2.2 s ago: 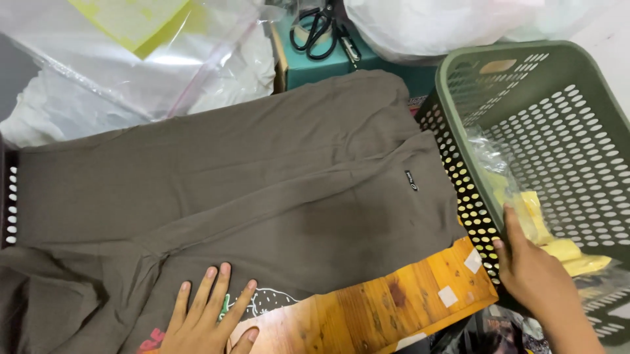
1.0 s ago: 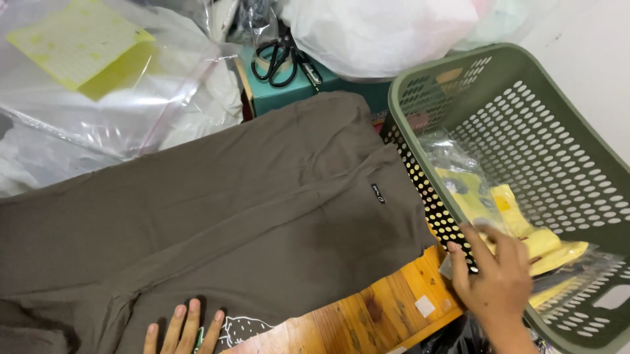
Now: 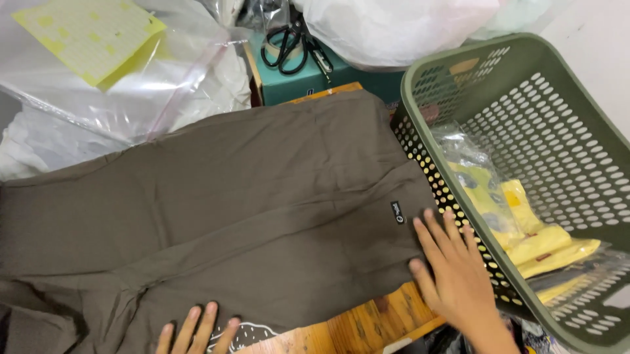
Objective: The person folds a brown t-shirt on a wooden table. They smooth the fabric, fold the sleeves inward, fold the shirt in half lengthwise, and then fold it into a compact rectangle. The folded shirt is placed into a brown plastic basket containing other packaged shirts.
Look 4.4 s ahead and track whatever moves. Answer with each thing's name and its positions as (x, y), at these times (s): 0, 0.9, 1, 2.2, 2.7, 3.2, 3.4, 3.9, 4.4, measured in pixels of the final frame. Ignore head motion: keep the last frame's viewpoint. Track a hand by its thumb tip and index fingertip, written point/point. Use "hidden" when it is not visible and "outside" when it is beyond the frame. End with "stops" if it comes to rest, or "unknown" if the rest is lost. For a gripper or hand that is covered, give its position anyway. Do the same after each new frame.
brown t-shirt: (222, 221) (220, 226) (222, 224) (252, 267) (253, 270) (253, 273) (235, 273) (230, 267) (226, 250)
left hand: (243, 353)/(236, 317) (186, 266)/(191, 243) (174, 247)/(175, 244) outside unknown
right hand: (410, 260)/(415, 219) (410, 174)/(403, 178) (402, 162)/(405, 166) outside/(509, 350) unknown

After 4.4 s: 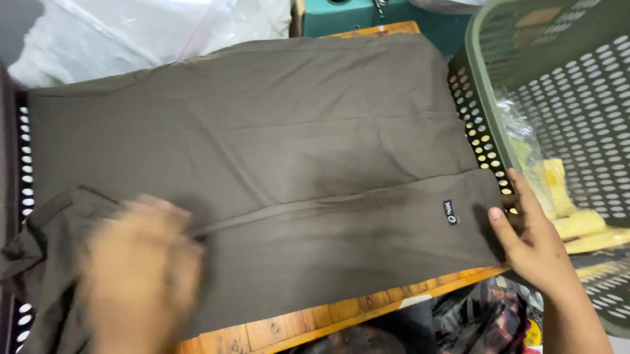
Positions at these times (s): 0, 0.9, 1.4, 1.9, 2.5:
brown t-shirt: (256, 182) (251, 177) (254, 181) (258, 169) (278, 172)
left hand: (200, 261)/(183, 219) (316, 313)/(327, 298) (350, 283)/(346, 231) (359, 300)/(375, 273) (364, 311)/(381, 286)
right hand: (493, 213)/(509, 172) (488, 237)/(506, 193) (454, 186)/(459, 180) (498, 192)/(500, 176) (513, 241)/(514, 229)

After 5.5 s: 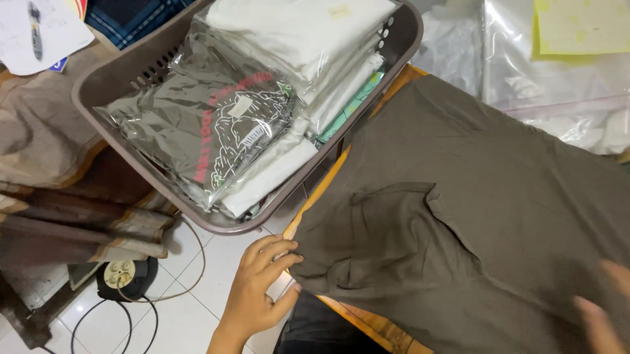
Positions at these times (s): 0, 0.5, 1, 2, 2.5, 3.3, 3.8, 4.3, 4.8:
brown t-shirt: (487, 231) (471, 225) (450, 212) (531, 247) (514, 233) (442, 197) (428, 193) (472, 197) (545, 244)
left hand: (298, 283)/(301, 261) (296, 268)/(297, 266) (293, 249)/(288, 254) outside/(451, 311) (314, 261)/(323, 232) (297, 250)/(296, 241) (287, 237)/(289, 242) (307, 238)/(302, 231) (443, 158)/(431, 147)
right hand: (577, 296)/(603, 263) (408, 155)/(411, 152) (452, 135)/(460, 135) outside/(525, 335) unknown

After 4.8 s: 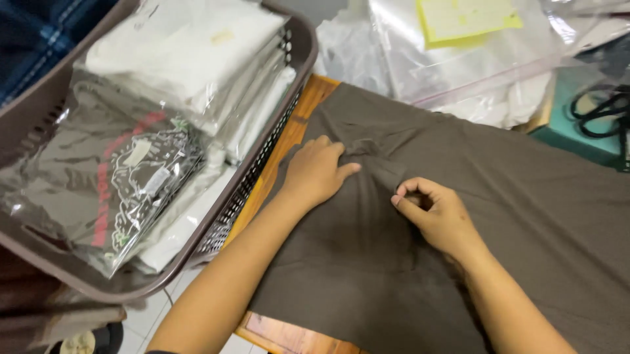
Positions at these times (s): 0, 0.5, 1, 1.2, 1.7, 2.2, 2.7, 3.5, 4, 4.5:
brown t-shirt: (463, 231) (475, 219) (484, 218) (480, 221) (479, 224) (481, 237) (491, 242) (496, 238) (491, 254) (473, 260)
left hand: (351, 165)/(341, 155) (332, 162)/(324, 136) (349, 192)/(338, 183) (314, 197)/(335, 170) (323, 201)/(331, 198) (335, 212)/(345, 195) (344, 198)/(349, 188) (317, 228)/(334, 190) (277, 271)/(305, 261) (292, 229)/(280, 242)
right hand: (400, 203)/(400, 197) (409, 205)/(416, 164) (398, 267)/(412, 261) (397, 251)/(413, 243) (396, 264)/(402, 227) (414, 223)/(412, 207) (429, 219)/(414, 224) (450, 217)/(433, 205) (418, 311)/(397, 290) (418, 292)/(407, 253)

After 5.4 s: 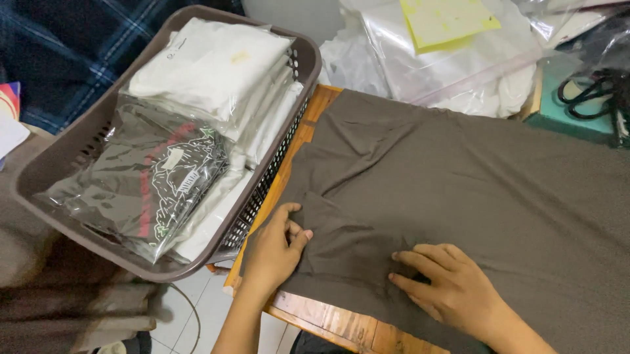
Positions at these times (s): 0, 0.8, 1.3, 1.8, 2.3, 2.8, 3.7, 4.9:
brown t-shirt: (463, 231) (464, 225) (463, 225) (451, 232) (447, 240) (464, 240) (448, 247) (455, 255)
left hand: (307, 233)/(299, 211) (349, 242)/(355, 216) (350, 264)/(334, 199) (326, 260)/(314, 199) (361, 301)/(366, 249) (339, 261)/(363, 249) (426, 281)/(453, 241) (348, 114)/(344, 109)
right hand: (407, 285)/(395, 279) (384, 279)/(379, 245) (429, 316)/(428, 258) outside/(614, 312) outside/(620, 341) outside (624, 307)/outside outside

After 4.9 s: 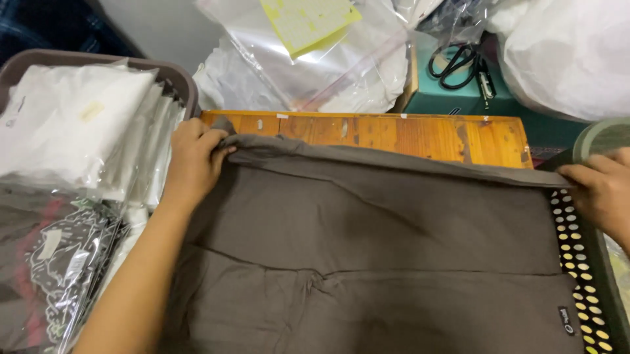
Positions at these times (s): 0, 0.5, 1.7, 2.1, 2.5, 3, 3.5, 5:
brown t-shirt: (369, 256) (367, 282) (365, 323) (377, 308) (381, 305) (358, 298) (368, 285) (366, 268)
left hand: (231, 147)/(224, 144) (189, 276)/(208, 258) outside (242, 319)/(230, 274) (314, 353)/(286, 295) (255, 235)/(249, 221) (238, 204)/(230, 206) (246, 212)/(238, 175)
right hand: (573, 180)/(562, 175) (560, 223)/(563, 225) unknown

